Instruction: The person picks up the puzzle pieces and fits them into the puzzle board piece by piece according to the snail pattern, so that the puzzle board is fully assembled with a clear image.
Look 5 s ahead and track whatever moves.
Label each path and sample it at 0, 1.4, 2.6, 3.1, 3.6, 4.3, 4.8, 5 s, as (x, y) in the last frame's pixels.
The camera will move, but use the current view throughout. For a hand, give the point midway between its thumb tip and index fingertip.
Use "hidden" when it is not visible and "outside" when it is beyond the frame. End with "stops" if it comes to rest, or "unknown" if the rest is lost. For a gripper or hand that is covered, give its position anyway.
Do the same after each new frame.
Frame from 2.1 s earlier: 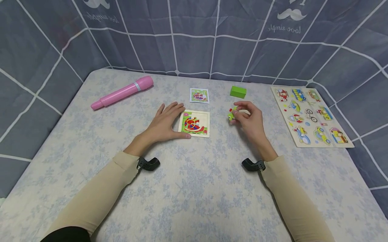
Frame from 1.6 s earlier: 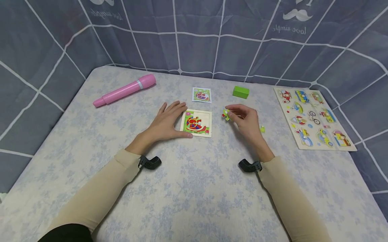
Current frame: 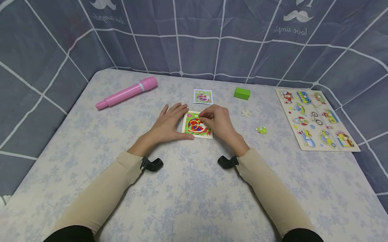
white, red and green puzzle piece: (246, 114) (248, 111) (239, 106) (226, 109) (210, 118) (207, 122) stops
right hand: (198, 118) (243, 110) (238, 102) (225, 108) (211, 116) (205, 121) stops

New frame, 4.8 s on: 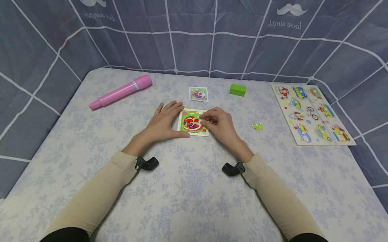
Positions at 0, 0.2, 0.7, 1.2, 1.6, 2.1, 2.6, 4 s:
light green puzzle piece: (258, 126) (258, 126) (258, 126) (258, 126) (258, 126) (259, 126) (260, 126) (227, 115)
right hand: (198, 120) (198, 121) (197, 124) (199, 123) (212, 118) (241, 119) (256, 124) (227, 111)

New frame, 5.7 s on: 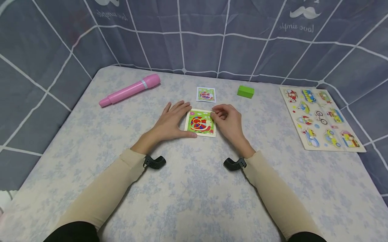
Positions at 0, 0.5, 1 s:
right hand: (210, 112) (226, 116) (246, 118)

